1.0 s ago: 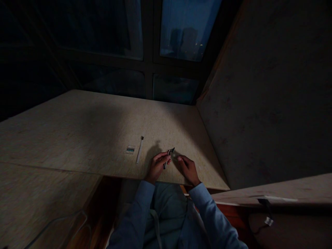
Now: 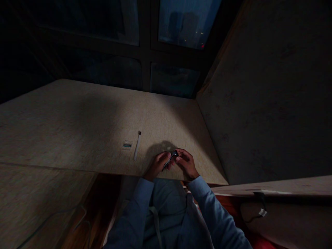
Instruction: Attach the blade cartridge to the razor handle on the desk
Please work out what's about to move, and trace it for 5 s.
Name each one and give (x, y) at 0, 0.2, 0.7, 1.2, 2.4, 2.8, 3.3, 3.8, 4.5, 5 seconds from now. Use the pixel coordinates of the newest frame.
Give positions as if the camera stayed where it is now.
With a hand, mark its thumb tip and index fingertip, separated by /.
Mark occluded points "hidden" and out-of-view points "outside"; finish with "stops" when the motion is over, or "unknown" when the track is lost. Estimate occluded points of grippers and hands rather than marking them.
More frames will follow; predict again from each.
razor handle: (168, 162) (164, 163) (162, 161) (163, 162) (168, 158) (174, 150) (168, 154) (169, 155) (168, 146) (169, 145)
dark blade cartridge: (175, 154) (169, 152) (168, 151) (169, 152) (178, 156) (182, 155) (178, 155) stops
left hand: (170, 154)/(172, 159) (166, 152)/(169, 158) (164, 152)/(167, 158) (165, 153)/(167, 159) (172, 151)/(171, 151) (175, 144)/(176, 145) (170, 146)/(169, 145) (167, 147)/(166, 147) (168, 149)/(168, 144) (171, 148)/(168, 142)
right hand: (176, 158)/(175, 152) (170, 155)/(169, 150) (169, 155)/(167, 150) (169, 157)/(169, 150) (178, 161)/(177, 154) (181, 159)/(180, 153) (177, 160)/(177, 153) stops

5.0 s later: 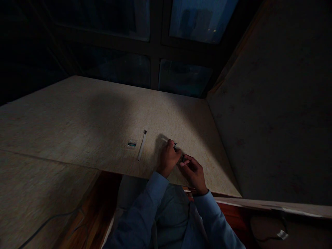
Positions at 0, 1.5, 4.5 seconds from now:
dark blade cartridge: (183, 158) (176, 154) hidden
white toothbrush with dark bristles: (142, 145) (142, 145) (163, 136)
left hand: (177, 150)/(174, 143) (171, 151)/(172, 147) (170, 157)/(169, 160)
right hand: (181, 164)/(182, 156) (175, 156)/(176, 153) (161, 149)/(161, 139)

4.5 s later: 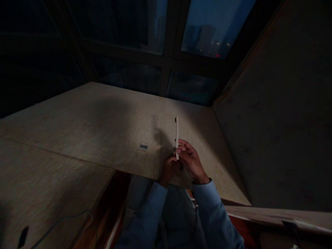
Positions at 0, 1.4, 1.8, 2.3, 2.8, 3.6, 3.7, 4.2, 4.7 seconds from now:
white toothbrush with dark bristles: (177, 139) hidden (191, 164) stops
left hand: (182, 160)/(180, 163) (182, 155)/(182, 149) (182, 156)/(182, 149) stops

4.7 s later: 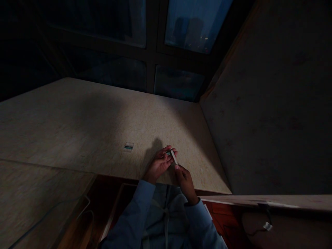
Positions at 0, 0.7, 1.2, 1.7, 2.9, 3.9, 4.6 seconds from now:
white toothbrush with dark bristles: (176, 162) (174, 164) (176, 162) (175, 163) (181, 161) (179, 156) (179, 156)
left hand: (169, 156)/(170, 148) (168, 158)/(169, 151) (166, 156)/(167, 149) (169, 158)/(169, 151) (168, 156)/(167, 150) (167, 155)/(167, 150) (166, 154)/(171, 157)
right hand: (176, 166)/(177, 176) (174, 168)/(174, 177) (176, 167)/(175, 177) (175, 167)/(174, 177) (180, 165)/(176, 172) (172, 158)/(171, 156) (169, 160)/(169, 156)

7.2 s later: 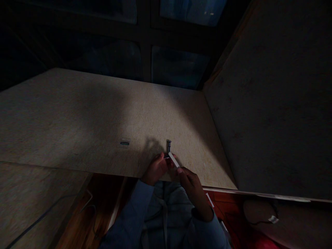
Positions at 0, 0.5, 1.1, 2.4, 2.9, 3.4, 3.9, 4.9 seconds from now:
dark blade cartridge: (167, 157) (168, 157) (168, 157) (167, 155) (163, 152) (165, 152) (163, 149) (161, 149)
white toothbrush with dark bristles: (176, 165) (178, 163) (179, 163) (193, 155) (193, 153) (193, 155) (192, 152) (183, 147)
left hand: (165, 151)/(171, 158) (165, 152)/(170, 157) (166, 154)/(170, 157) (164, 148)/(172, 156) (160, 146)/(166, 157) (160, 147)/(169, 153) (159, 146)/(167, 150) (158, 147)/(166, 150)
right hand: (179, 169)/(176, 179) (179, 168)/(176, 177) (180, 169)/(177, 179) (194, 160)/(190, 166) (194, 158)/(188, 163) (194, 160)/(188, 164) (194, 158)/(191, 154) (183, 150)/(181, 150)

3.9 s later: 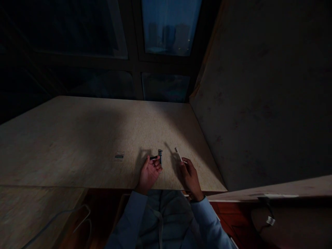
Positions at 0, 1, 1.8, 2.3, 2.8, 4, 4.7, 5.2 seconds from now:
razor handle: (160, 158) (160, 158) (160, 158) (162, 158) (165, 165) (163, 161) stops
white toothbrush with dark bristles: (181, 158) (173, 154) (171, 156) (170, 151) (168, 153) (170, 153) (176, 157) (200, 159)
right hand: (182, 163)/(180, 160) (172, 157)/(171, 158) (170, 157)/(170, 157) (160, 156)/(163, 159) (166, 159)/(167, 162) (166, 154)/(167, 160) (178, 164)/(178, 166) (201, 166)/(200, 165)

